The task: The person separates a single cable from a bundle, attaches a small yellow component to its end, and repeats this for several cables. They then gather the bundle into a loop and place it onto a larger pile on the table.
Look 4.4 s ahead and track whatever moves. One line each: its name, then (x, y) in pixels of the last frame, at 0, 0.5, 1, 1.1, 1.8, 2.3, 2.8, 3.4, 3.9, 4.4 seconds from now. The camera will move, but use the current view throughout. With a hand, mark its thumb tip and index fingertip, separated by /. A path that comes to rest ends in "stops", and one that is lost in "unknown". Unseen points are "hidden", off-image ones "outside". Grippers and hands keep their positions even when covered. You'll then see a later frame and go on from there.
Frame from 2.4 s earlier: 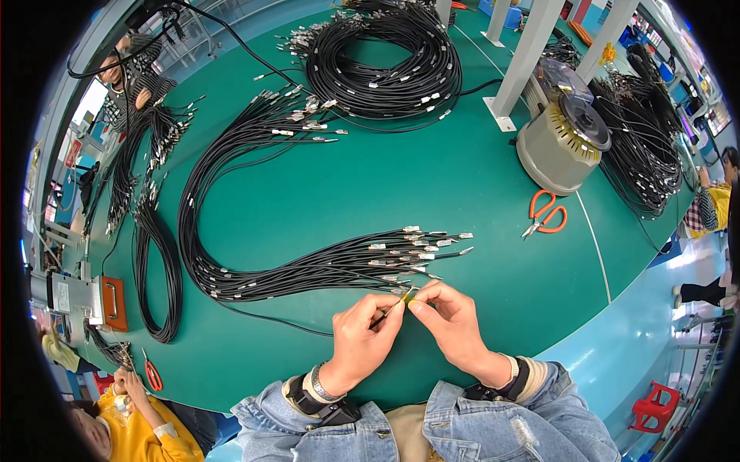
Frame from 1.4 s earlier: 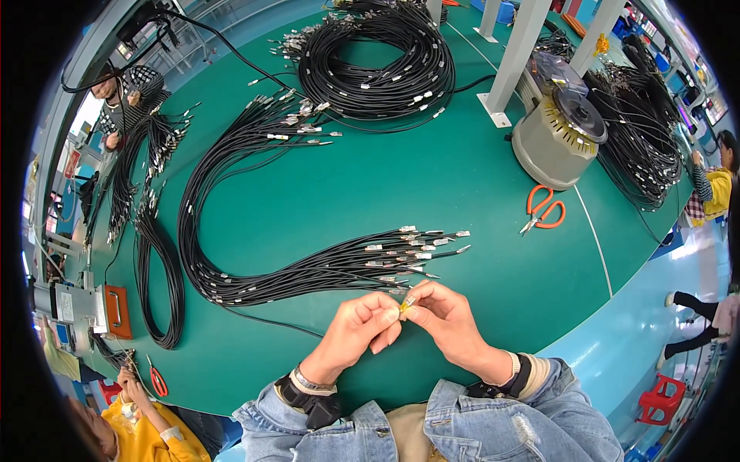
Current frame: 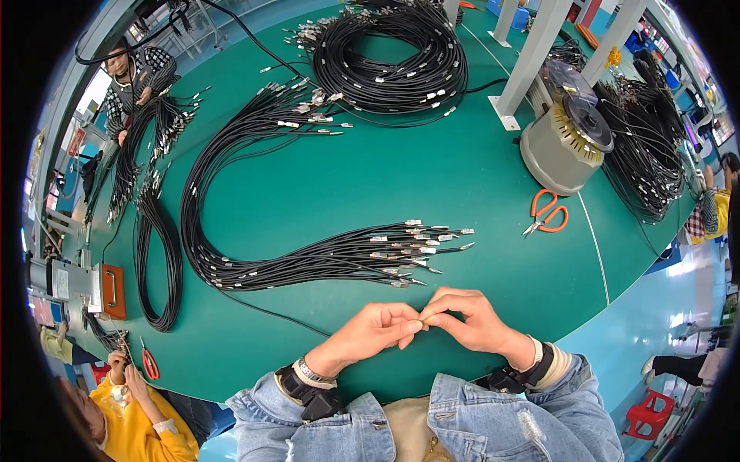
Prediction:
bundle of black cables: (222, 271) (222, 271) (222, 271) (220, 272) (233, 292) (230, 286) stops
single black cable: (277, 314) (279, 316) (286, 327) stops
small yellow tape piece: (422, 322) (422, 328) (453, 334) stops
left hand: (419, 327)/(422, 331) (414, 332)/(414, 323) (389, 289)/(390, 262) (374, 283)/(370, 251) (373, 281)/(356, 251) (432, 289)/(431, 278) (427, 292)/(426, 281) (420, 291)/(416, 287) (410, 290)/(408, 285) (409, 286)/(406, 283)
right hand: (429, 322)/(423, 317) (434, 327)/(430, 320) (425, 290)/(427, 278) (425, 287)/(427, 276) (454, 264)/(454, 257) (456, 272)/(451, 261) (440, 280)/(432, 274) (443, 272)/(435, 268) (609, 161)/(602, 163) (595, 152)/(591, 159)

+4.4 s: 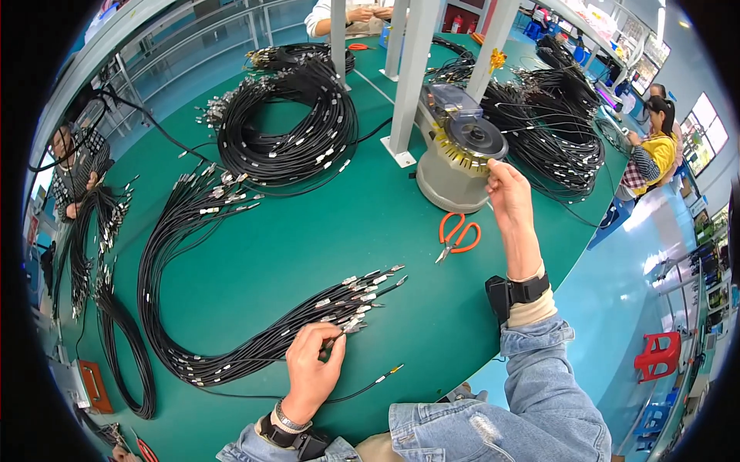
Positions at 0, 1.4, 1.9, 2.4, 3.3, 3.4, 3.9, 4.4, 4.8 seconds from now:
small yellow tape piece: (489, 166) (353, 330) (353, 332) (352, 333) (349, 333) (349, 334) (351, 335) (349, 338) (358, 340)
left hand: (340, 337)/(336, 335) (345, 340)/(339, 338) (346, 342)/(340, 334) (342, 340)/(343, 326) (341, 340)/(336, 340) (341, 340)/(336, 341) (341, 342)/(340, 347) (337, 342)/(348, 353) (352, 343)/(354, 343)
right hand: (492, 162)/(491, 170) (355, 336)/(356, 335) (354, 337)/(355, 335) (352, 339)/(351, 337) (351, 340)/(350, 340) (351, 339)/(350, 339) (353, 340)/(353, 337) (355, 339)/(347, 335) (359, 337)/(349, 333)

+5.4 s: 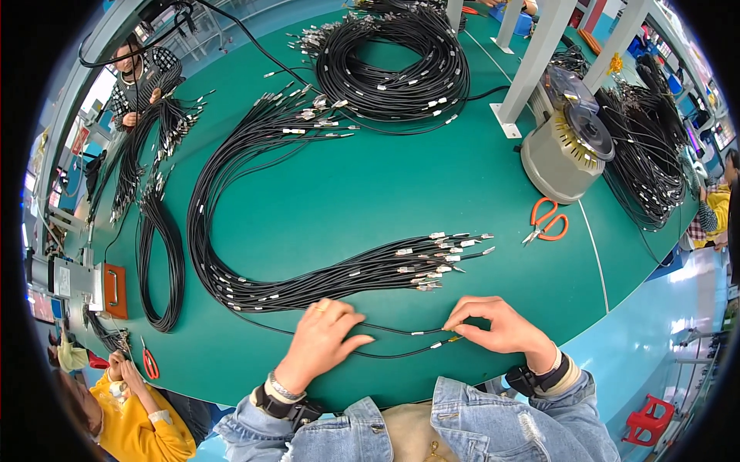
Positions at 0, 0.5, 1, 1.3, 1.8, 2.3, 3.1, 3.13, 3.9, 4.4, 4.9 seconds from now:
single black cable: (376, 327) (303, 347) stops
single black cable: hidden hidden hidden (377, 271) (379, 293) (326, 324) (322, 325) (321, 325) (317, 330) stops
small yellow tape piece: (446, 329) (469, 358) (469, 358) (469, 358) (469, 358) (469, 358) (469, 358) (469, 358) hidden hidden hidden
small yellow tape piece: hidden hidden hidden hidden hidden hidden (584, 159) (585, 159) (428, 296) stops
left hand: (367, 337)/(360, 321) (322, 343)/(311, 321) (329, 298)/(310, 265) (359, 297)/(354, 277) (355, 302)/(352, 299) (415, 305)/(412, 298) (414, 300)/(410, 296) (414, 300)/(410, 295) (413, 303)/(409, 300) (414, 304)/(409, 302) unknown
right hand: (458, 329)/(450, 327) (443, 309)/(431, 293) (435, 242)/(423, 219) (429, 259)/(427, 252) (454, 279)/(452, 267) (444, 294)/(441, 291) (590, 158)/(584, 163) (590, 158)/(584, 162) (428, 305)/(427, 305) stops

